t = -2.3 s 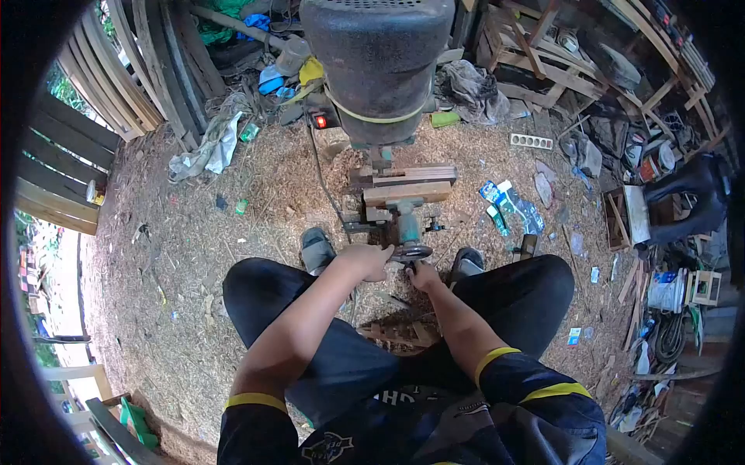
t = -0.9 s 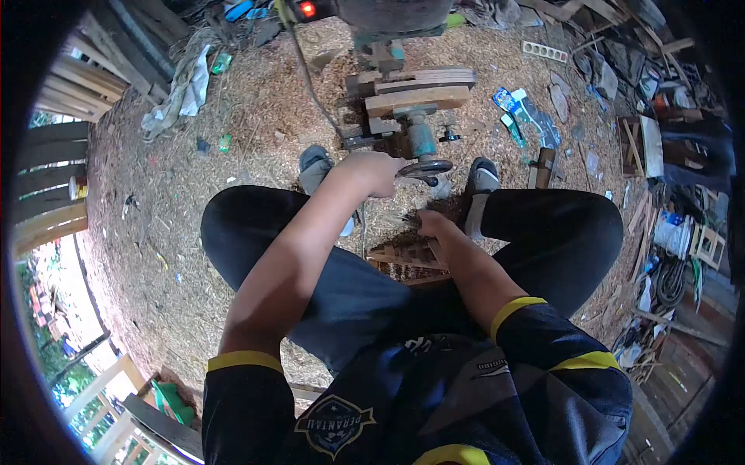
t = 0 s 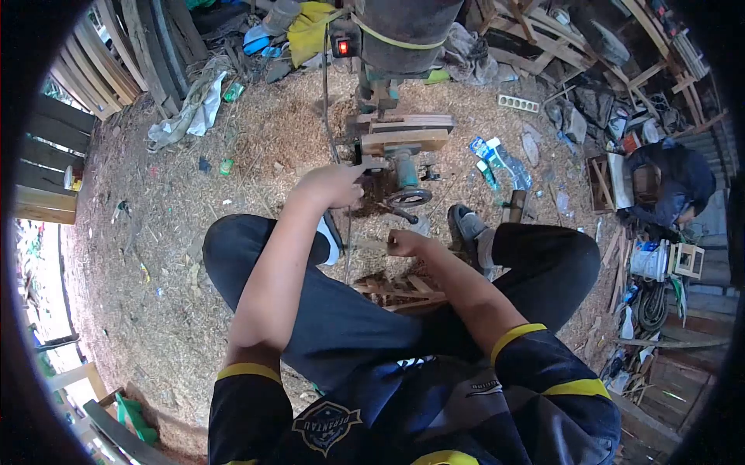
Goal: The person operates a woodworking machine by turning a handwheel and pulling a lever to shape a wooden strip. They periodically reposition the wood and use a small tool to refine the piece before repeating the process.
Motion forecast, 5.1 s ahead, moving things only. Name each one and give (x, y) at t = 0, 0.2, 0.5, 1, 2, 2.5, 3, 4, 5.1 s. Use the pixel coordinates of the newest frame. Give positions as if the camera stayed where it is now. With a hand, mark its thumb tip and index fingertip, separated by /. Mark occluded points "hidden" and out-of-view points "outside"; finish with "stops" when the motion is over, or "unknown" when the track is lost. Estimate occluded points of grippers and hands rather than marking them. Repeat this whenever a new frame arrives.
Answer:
flat wooden stick tool: (372, 244) (390, 217) (462, 175) (480, 102) (435, 88) (450, 80) (443, 83) (431, 94) (433, 87)
left hand: (358, 192)/(362, 167) (348, 186)/(353, 162) (358, 192)/(361, 168) (392, 219)/(385, 205) (385, 199)/(380, 193) (379, 192)/(378, 183) (384, 190)/(378, 183) (380, 200)/(377, 188) (385, 201)/(380, 190)
right hand: (389, 252)/(393, 242) (397, 233)/(406, 233) (454, 181)/(449, 178) (494, 95)/(483, 101) (436, 90)/(433, 88) (438, 87)/(435, 85) (428, 91)/(428, 89) (428, 98)/(426, 96) (429, 88)/(432, 90)

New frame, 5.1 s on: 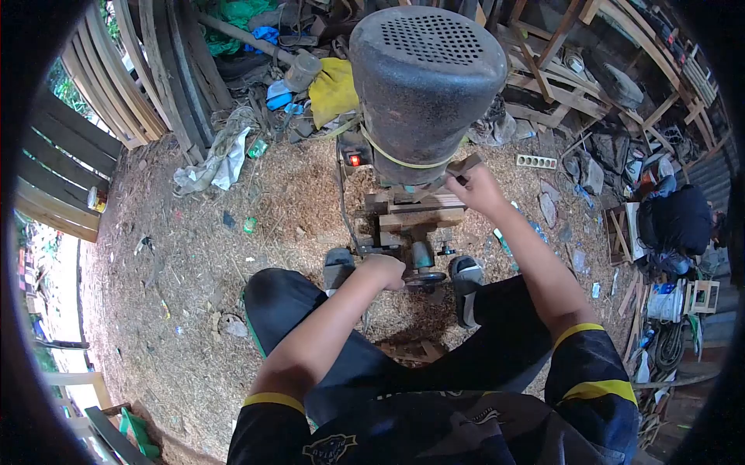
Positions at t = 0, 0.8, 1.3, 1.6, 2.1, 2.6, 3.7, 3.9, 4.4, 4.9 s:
flat wooden stick tool: (448, 177) (442, 177) (446, 175) (451, 171) (435, 180) (438, 183) (436, 191) (435, 191) (431, 189) (441, 187)
left hand: (399, 286)/(396, 273) (405, 289)/(400, 278) (404, 291)/(397, 279) (410, 294)/(401, 283) (413, 296)/(404, 286) stops
right hand: (444, 179)/(448, 179) (439, 186)/(441, 181) (442, 180)/(447, 176) (444, 179)/(451, 178) (430, 192)/(443, 192) (431, 195)/(435, 189) (439, 201)/(432, 196) (436, 202)/(429, 196) (429, 202)/(429, 199) (445, 195)/(441, 190)

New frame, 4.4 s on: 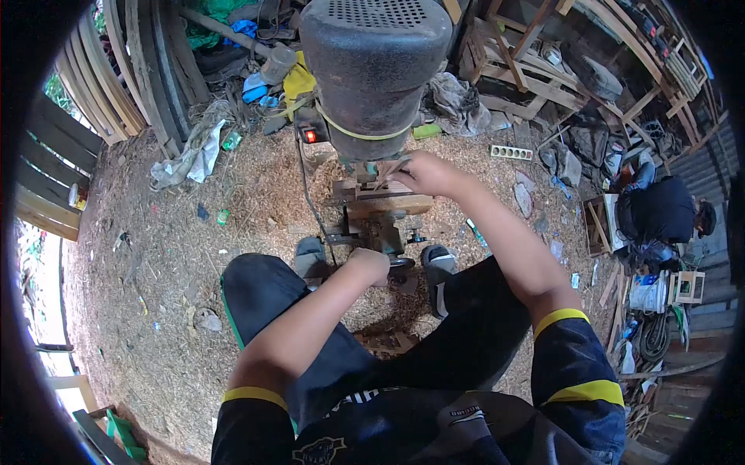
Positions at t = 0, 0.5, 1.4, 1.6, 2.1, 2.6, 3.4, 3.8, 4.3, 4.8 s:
flat wooden stick tool: (393, 170) (403, 167) (416, 157) (406, 168) (399, 163) (405, 156) (417, 154) (413, 158) (413, 168) (408, 165)
right hand: (391, 182)/(391, 180) (407, 175)/(403, 170) (420, 161)/(419, 156) (403, 174)/(405, 169) (399, 172)/(400, 166) (400, 165)/(400, 158) (416, 152)/(414, 148) (413, 158)/(412, 155) (411, 168)/(411, 163) (406, 167)/(408, 162)

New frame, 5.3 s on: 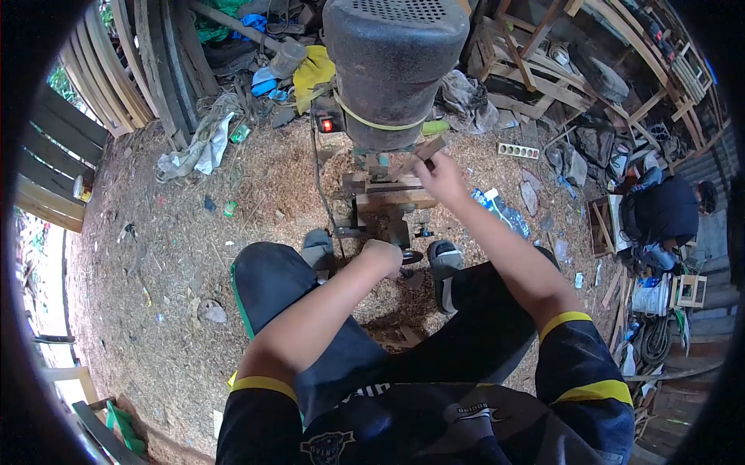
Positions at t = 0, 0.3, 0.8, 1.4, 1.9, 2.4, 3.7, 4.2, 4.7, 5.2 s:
flat wooden stick tool: (416, 160) (423, 157) (427, 161) (425, 160) (418, 152) (392, 179) (414, 168) (411, 169) (406, 169) (416, 159)
right hand: (416, 160)/(419, 156) (422, 153)/(420, 154) (430, 154)/(429, 155) (425, 158)/(424, 156) (415, 154)/(413, 151) (401, 185)/(394, 176) (415, 171)/(411, 166) (413, 174)/(409, 166) (407, 175)/(404, 167) (417, 159)/(413, 157)

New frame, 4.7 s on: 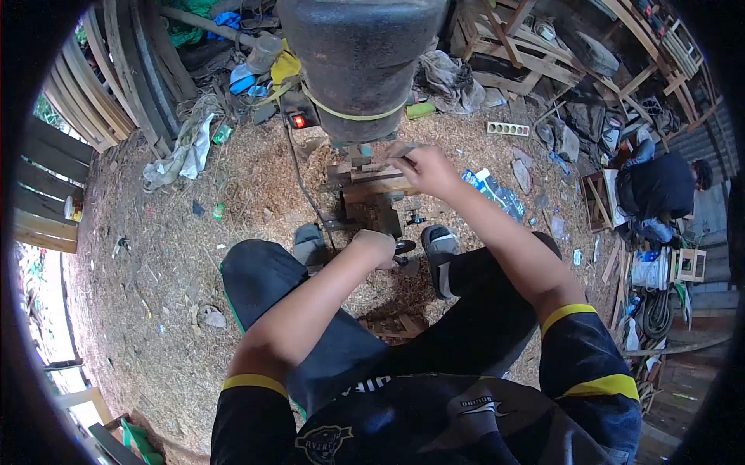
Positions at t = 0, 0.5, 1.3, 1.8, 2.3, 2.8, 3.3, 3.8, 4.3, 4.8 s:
flat wooden stick tool: (390, 158) (400, 146) (401, 153) (414, 143) (422, 148) (410, 159) (416, 150) (428, 142) (453, 156) (445, 243)
left hand: (384, 265)/(381, 250) (381, 264)/(379, 253) (382, 264)/(379, 254) (384, 267)/(378, 245) (383, 266)/(379, 242) (381, 266)/(377, 249) (382, 272)/(378, 238) (379, 271)/(377, 239) (376, 273)/(374, 237) (367, 274)/(365, 243)
right hand: (391, 164)/(388, 156) (401, 146)/(397, 144) (400, 151)/(397, 147) (420, 137)/(416, 136) (425, 147)/(422, 142) (408, 162)/(406, 152) (418, 148)/(416, 142) (434, 137)/(432, 134) (451, 144)/(451, 146) (450, 249)/(456, 247)

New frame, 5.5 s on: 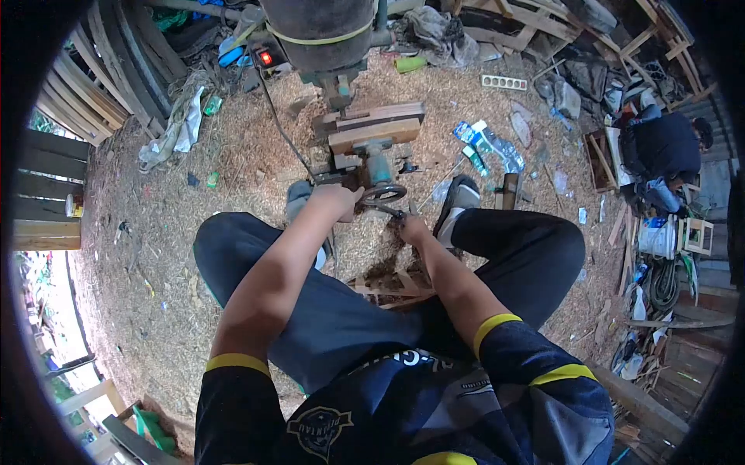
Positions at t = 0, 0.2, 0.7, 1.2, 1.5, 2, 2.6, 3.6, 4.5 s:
metal handwheel with crank handle: (383, 194) (383, 194) (382, 196) (382, 197) (378, 193) (366, 195) (344, 204) (352, 194) (348, 197)
left hand: (343, 215)/(362, 184) (339, 220)/(360, 188) (339, 221)/(361, 191) (334, 214)/(360, 193) (331, 213)/(358, 196) (322, 209)/(348, 196) (324, 214)/(340, 196) stops
right hand: (399, 228)/(401, 220) (393, 230)/(400, 213) (389, 216)/(395, 207) (381, 211)/(390, 210) (383, 208)/(398, 212) (384, 213)/(403, 211) (372, 205)/(370, 218) (372, 200)/(369, 201) (363, 202)/(361, 204)

